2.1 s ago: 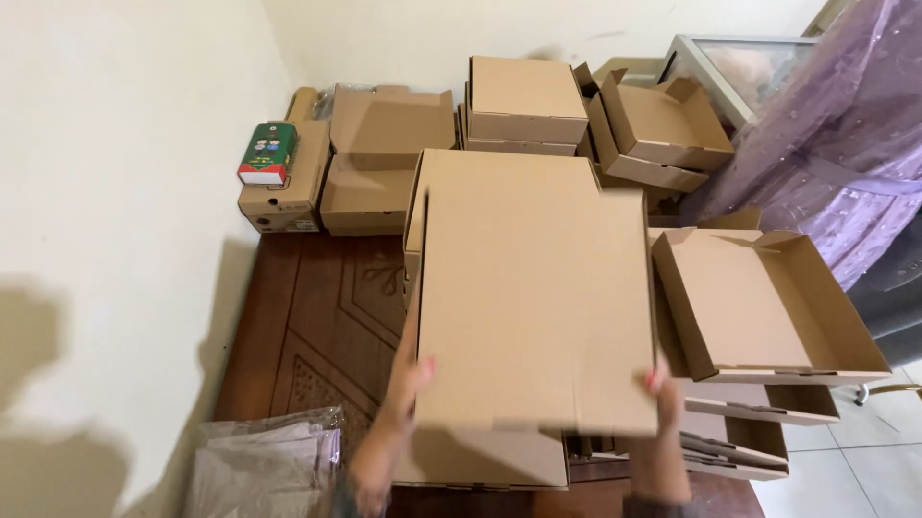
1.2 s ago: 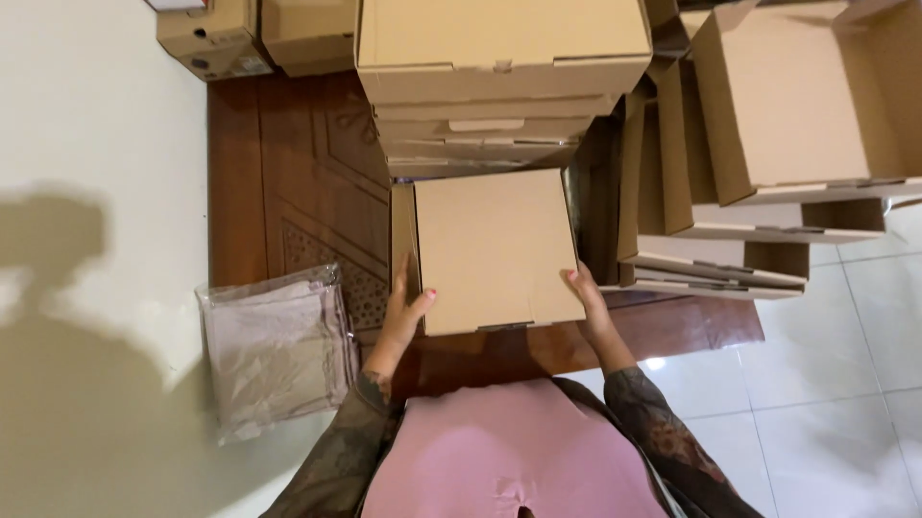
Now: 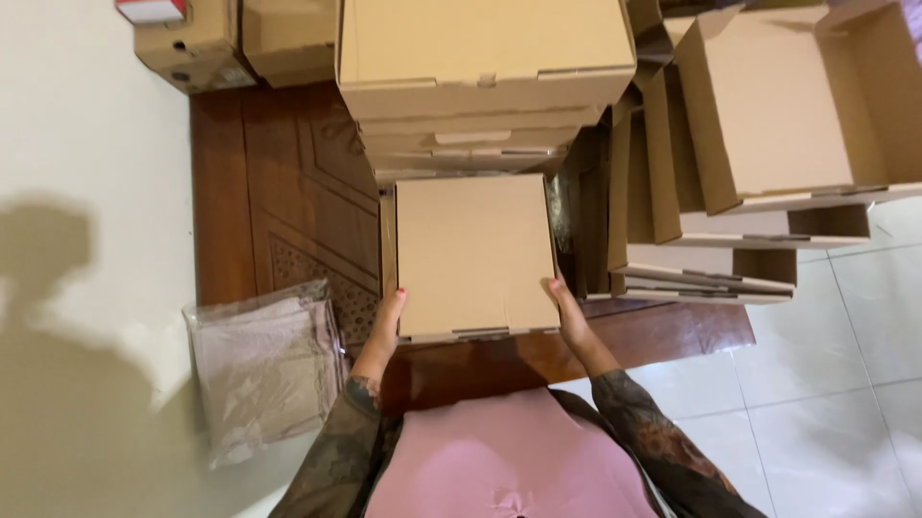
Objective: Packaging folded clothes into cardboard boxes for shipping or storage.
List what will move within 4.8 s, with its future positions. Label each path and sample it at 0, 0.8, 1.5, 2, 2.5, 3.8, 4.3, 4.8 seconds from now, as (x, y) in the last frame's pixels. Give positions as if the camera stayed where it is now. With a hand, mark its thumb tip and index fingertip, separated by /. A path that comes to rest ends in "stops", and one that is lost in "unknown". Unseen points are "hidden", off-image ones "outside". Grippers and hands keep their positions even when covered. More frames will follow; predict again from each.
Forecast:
closed brown cardboard box: (475, 255) (469, 280) (350, 292) (381, 158) outside outside outside outside
short stack of closed cardboard boxes: (468, 337) (465, 356) (216, 323) (94, 180) (515, 79) (487, 46) (490, 48) (493, 57)
left hand: (398, 287)/(415, 272) (391, 305)/(381, 287) (233, 374)/(209, 348) (118, 373)/(94, 286) outside outside (389, 54)/outside (390, 65)/outside
right hand: (551, 280)/(546, 260) (552, 274)/(539, 270) (462, 250)/(451, 236) (509, 152)/(490, 150) (613, 6)/(583, 23) outside (582, 26)/outside (595, 29)/outside

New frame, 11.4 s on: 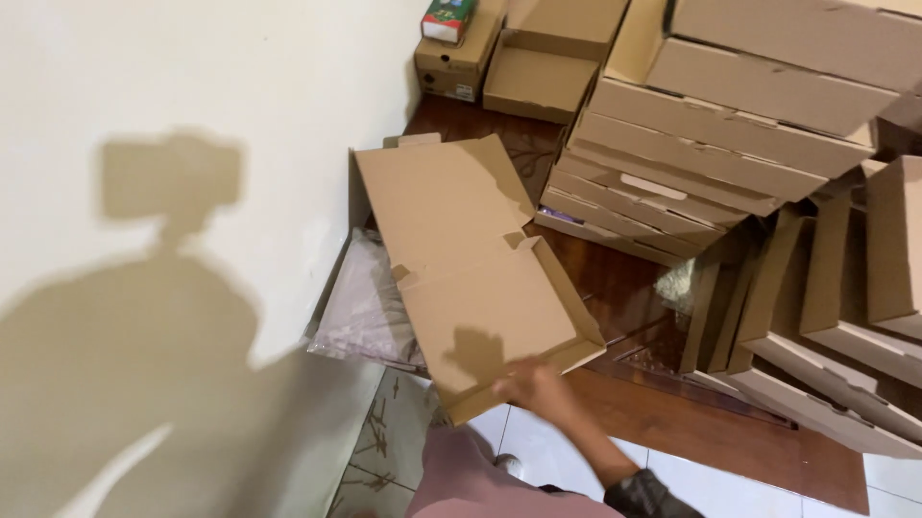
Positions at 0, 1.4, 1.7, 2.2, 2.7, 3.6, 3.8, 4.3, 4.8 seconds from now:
large open cardboard box with lid: (475, 295) (461, 268) (494, 274) (594, 305) (641, 284) stops
folded lilac garment in clear plastic bag: (363, 305) (363, 305) (363, 305) (363, 305) (363, 305) (416, 291) (432, 288) (571, 271) (722, 355)
right hand: (500, 387)/(500, 379) (546, 264)/(549, 261) (591, 291)/(595, 278) (682, 335)/(714, 315) (512, 299)/(511, 286) (455, 296)/(458, 291) (473, 289)/(474, 281) (602, 311)/(620, 292) (739, 387)/(737, 387)

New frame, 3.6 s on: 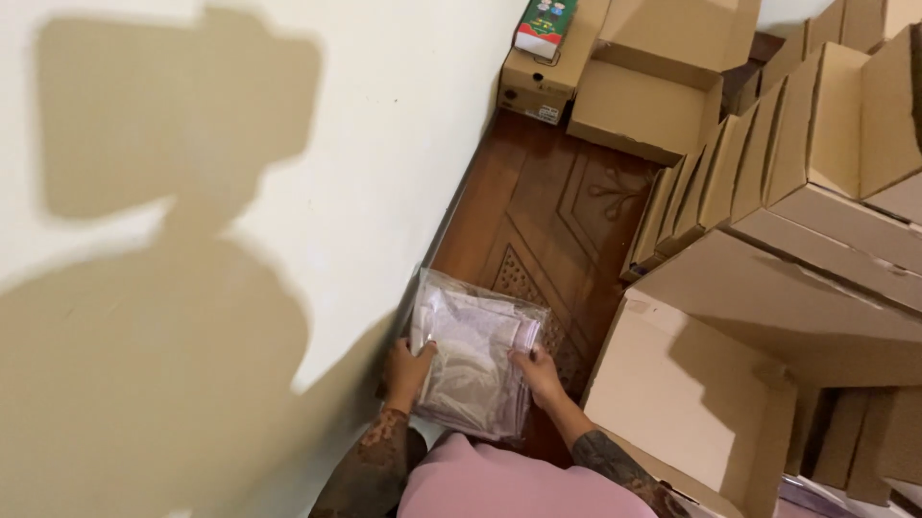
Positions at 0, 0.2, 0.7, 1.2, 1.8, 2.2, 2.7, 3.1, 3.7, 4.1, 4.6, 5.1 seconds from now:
large open cardboard box with lid: (713, 374) (713, 374) (713, 374) (713, 374) (631, 378) (531, 332) (753, 311) stops
folded lilac garment in clear plastic bag: (475, 357) (496, 362) (689, 410) outside (768, 484) (654, 391) (744, 443) outside outside outside outside outside
left hand: (435, 345)/(407, 339) (458, 353)/(440, 345) (593, 379)/(592, 352) (708, 448)/(701, 428) (543, 384)/(555, 362) (440, 341)/(445, 329) (624, 383)/(612, 348) (896, 469)/(877, 441) outside outside outside outside
right hand: (510, 355)/(513, 346) (534, 356)/(535, 344) (702, 437)/(724, 412) outside (765, 487)/(758, 466) (669, 410)/(663, 398) (774, 474)/(772, 448) outside outside outside outside outside

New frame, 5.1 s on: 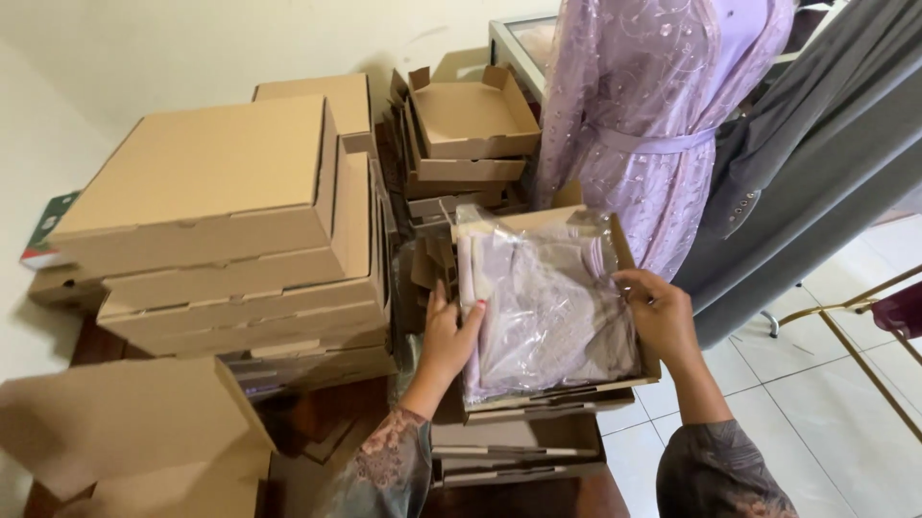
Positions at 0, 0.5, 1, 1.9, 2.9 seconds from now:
folded lilac garment in clear plastic bag: (547, 309) (528, 336) (332, 455) (378, 502) (391, 509)
small open cardboard box with lid: (555, 324) (541, 336) (343, 422) (374, 457) (378, 461)
left hand: (480, 305)/(476, 302) (429, 358)/(393, 290) (262, 484)/(234, 438) outside/(307, 495) outside
right hand: (632, 300)/(618, 277) (650, 350)/(640, 335) (433, 460)/(420, 451) (435, 505)/(442, 478) (442, 495)/(454, 465)

